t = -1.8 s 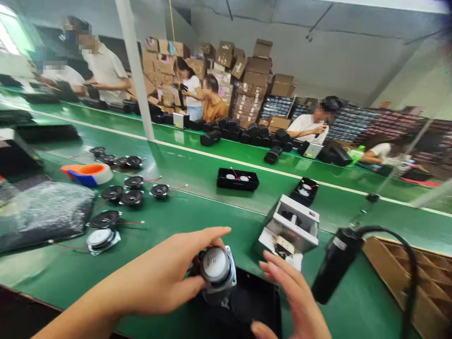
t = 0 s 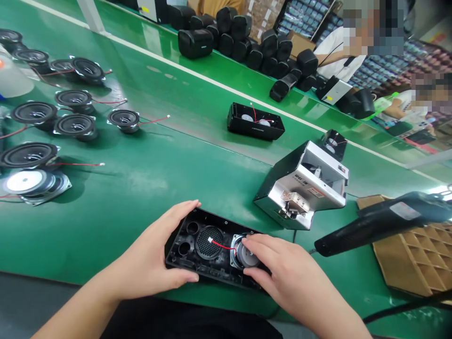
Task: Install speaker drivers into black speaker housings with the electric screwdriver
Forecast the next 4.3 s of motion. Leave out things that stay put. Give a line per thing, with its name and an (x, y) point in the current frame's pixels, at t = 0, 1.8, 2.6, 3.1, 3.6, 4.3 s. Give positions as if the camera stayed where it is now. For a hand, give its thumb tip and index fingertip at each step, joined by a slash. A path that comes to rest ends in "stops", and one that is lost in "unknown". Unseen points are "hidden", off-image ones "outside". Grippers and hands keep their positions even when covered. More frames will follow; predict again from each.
speaker driver with red wire: (124, 120) (156, 210) (189, 235) (202, 239) (200, 243) (198, 242)
left hand: (198, 273)/(196, 204) (156, 202)/(158, 161) (204, 242)/(210, 217) (203, 247)/(213, 241) (198, 251)/(213, 242) (196, 250)/(212, 240)

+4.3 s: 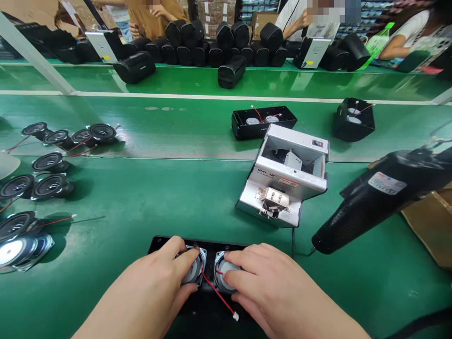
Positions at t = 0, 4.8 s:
left hand: (180, 281)/(200, 264) (94, 165)/(96, 158)

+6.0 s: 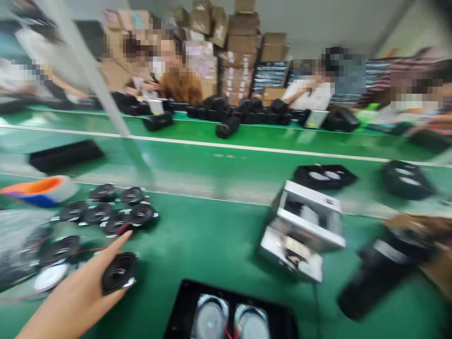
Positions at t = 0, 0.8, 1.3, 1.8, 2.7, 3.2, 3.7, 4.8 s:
black electric screwdriver: (385, 266) outside (450, 227) outside outside outside outside hidden
speaker driver with red wire: (119, 273) (131, 265) stops
left hand: (121, 276)/(126, 230) outside/(261, 333) outside/(265, 333) outside/(264, 337) outside outside/(259, 333) outside/(259, 333) (251, 338)/(264, 314)

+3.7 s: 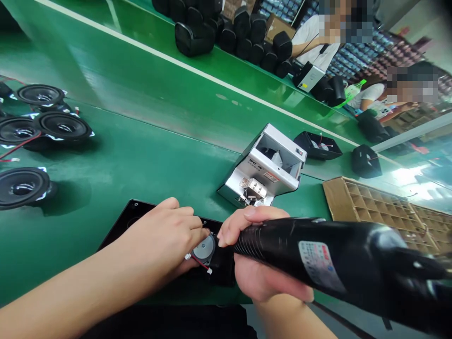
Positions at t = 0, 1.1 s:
left hand: (201, 259)/(202, 244) (195, 248)/(210, 232)

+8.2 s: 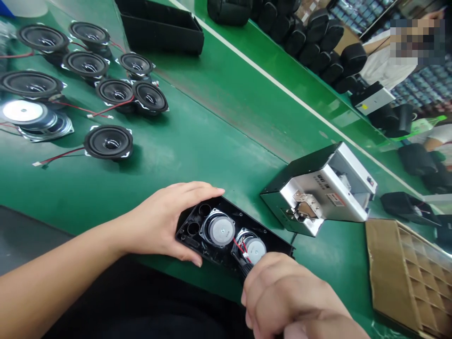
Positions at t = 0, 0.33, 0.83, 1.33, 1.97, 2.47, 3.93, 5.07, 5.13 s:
black electric screwdriver: (275, 306) outside hidden hidden (433, 226) hidden (398, 328) outside outside
left hand: (203, 266)/(223, 192) (202, 266)/(222, 191) (197, 221)/(218, 206) (203, 232)/(224, 222) (209, 231)/(227, 228) (209, 232)/(224, 227) (207, 230)/(222, 223) (213, 237)/(221, 228) (212, 237)/(222, 228)
right hand: outside/(249, 310) outside/(265, 332) unknown

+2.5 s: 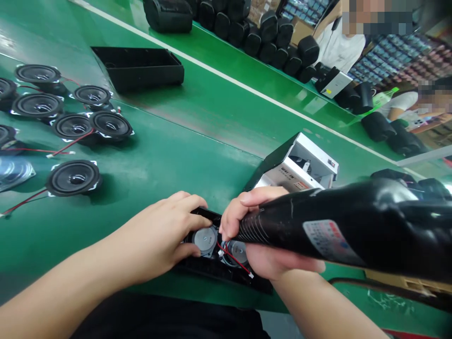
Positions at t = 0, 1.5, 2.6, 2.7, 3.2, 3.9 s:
black speaker housing: (215, 249) (215, 249) (215, 249) (215, 249) (215, 249) (231, 251)
black electric screwdriver: hidden (337, 301) (262, 334) outside outside outside
left hand: (194, 245)/(207, 236) (192, 244)/(206, 233) (198, 249)/(205, 239) (197, 249)/(205, 238) (192, 248)/(206, 235) (201, 279)/(199, 194)

